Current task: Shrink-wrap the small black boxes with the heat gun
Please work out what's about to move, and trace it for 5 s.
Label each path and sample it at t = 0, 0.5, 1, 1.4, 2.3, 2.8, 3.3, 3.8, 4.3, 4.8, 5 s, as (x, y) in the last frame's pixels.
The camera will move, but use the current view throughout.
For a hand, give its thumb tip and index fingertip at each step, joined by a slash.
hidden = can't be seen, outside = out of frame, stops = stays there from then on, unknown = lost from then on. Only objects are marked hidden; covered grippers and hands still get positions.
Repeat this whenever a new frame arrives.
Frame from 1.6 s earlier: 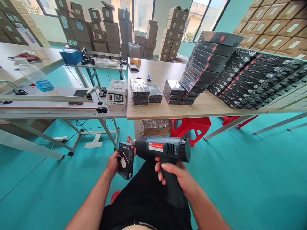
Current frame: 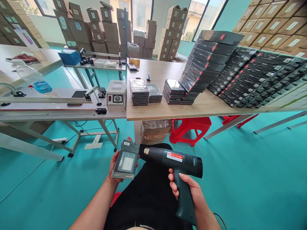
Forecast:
dark blue heat gun: (177, 162) (173, 157) (152, 173) (153, 155) (164, 155) (160, 164) (159, 155) (166, 157) (168, 158) (170, 157) (173, 161)
small black box in film: (126, 160) (129, 162) (127, 164) (126, 165) (125, 158) (123, 154) (123, 152) (124, 150) (125, 151) (126, 155) (124, 154)
right hand: (179, 173)/(171, 170) (176, 167)/(168, 165) (159, 191)/(152, 184) (158, 175)/(152, 169) (165, 177)/(160, 172) (165, 182)/(158, 176) (159, 176)/(153, 170) (166, 171)/(161, 168) (170, 173)/(163, 169) (173, 171)/(166, 167) (176, 174)/(169, 171)

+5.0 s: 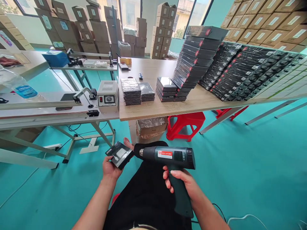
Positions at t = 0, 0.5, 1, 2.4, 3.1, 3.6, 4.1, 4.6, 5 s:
dark blue heat gun: (168, 158) (165, 165) (166, 164) (164, 168) (161, 152) (154, 151) (165, 160) (167, 157) (165, 154)
small black box in film: (120, 155) (117, 155) (119, 157) (113, 156) (121, 155) (120, 154) (115, 151) (123, 154) (124, 154)
left hand: (114, 156)/(116, 149) (113, 158)/(114, 152) (114, 159)/(115, 155) (108, 158)/(110, 153) (116, 159)/(118, 155) (117, 159)/(117, 155) (114, 157)/(114, 149) (115, 158)/(119, 151) (116, 159)/(119, 150)
right hand: (172, 171)/(165, 168) (170, 183)/(162, 179) (168, 184)/(161, 179) (170, 188)/(162, 184) (162, 164)/(156, 162) (153, 168)/(148, 164) (167, 177)/(160, 173) (171, 173)/(163, 169) (167, 171)/(161, 167)

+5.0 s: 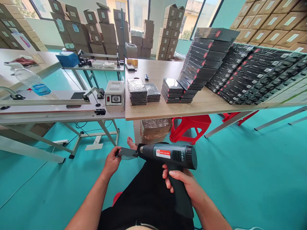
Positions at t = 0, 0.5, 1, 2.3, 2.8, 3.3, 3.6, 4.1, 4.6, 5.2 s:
dark blue heat gun: (169, 155) (154, 167) (173, 166) (158, 162) (155, 166) (162, 156) (162, 156) (165, 159) (161, 159) (166, 156)
small black box in film: (128, 153) (120, 155) hidden (124, 157) (124, 157) (132, 156) stops
right hand: (171, 173)/(165, 168) (163, 191)/(154, 183) (177, 183)/(169, 179) (165, 181)/(157, 176) (159, 187)/(153, 180) (161, 176)/(157, 171) (163, 174)/(159, 169) (168, 175)/(163, 170) (158, 179)/(154, 173) (168, 172)/(163, 168)

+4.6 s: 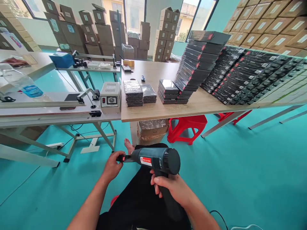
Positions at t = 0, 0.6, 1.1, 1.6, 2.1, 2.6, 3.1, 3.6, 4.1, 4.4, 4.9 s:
dark blue heat gun: (155, 160) (160, 156) (157, 157) (155, 158) (147, 158) (151, 180) (153, 164) (130, 171) (143, 167) (139, 164) (137, 165)
small black box in film: (126, 158) (125, 156) (121, 156) (121, 156) (120, 166) (115, 165) (112, 167) (115, 166) (111, 164) stops
left hand: (118, 163)/(124, 154) (117, 161)/(121, 153) (115, 159)/(118, 152) (114, 160)/(118, 152) (113, 161)/(115, 159) (109, 162)/(109, 161) (105, 158)/(119, 154) (111, 160)/(119, 157) unknown
right hand: (152, 181)/(148, 175) (162, 173)/(157, 169) (160, 174)/(155, 170) (158, 175)/(153, 170) (150, 179)/(144, 173) (155, 202)/(149, 197) (159, 181)/(153, 178) (140, 189)/(135, 183) (153, 184)/(146, 181) (145, 181)/(140, 177) (142, 185)/(137, 179)

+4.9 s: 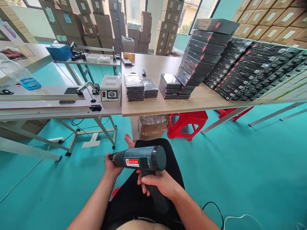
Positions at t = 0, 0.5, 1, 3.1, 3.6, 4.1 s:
dark blue heat gun: (141, 159) (149, 154) (155, 153) hidden hidden hidden
small black box in film: (113, 157) (119, 158) (120, 155) (171, 70) (171, 74) (171, 74)
small black box in film: (150, 85) (150, 85) (150, 85) (150, 85) (150, 85) (160, 84)
left hand: (112, 153)/(116, 153) (113, 153)/(115, 160) (113, 153)/(117, 155) (164, 73)/(171, 65) (156, 94)/(154, 84) (158, 98)/(162, 90)
right hand: (146, 178)/(141, 172) (149, 172)/(145, 168) (155, 170)/(151, 166) unknown

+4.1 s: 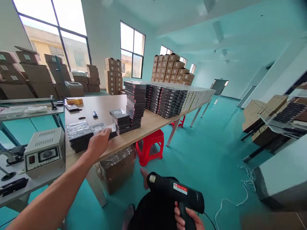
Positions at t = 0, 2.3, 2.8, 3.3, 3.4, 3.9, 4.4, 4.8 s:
dark blue heat gun: hidden (177, 205) (164, 208) (170, 203) (173, 202) (168, 204) (168, 203) (175, 215)
small black box in film: (107, 130) hidden hidden (136, 215) (136, 214) (135, 214) (134, 211) (120, 210)

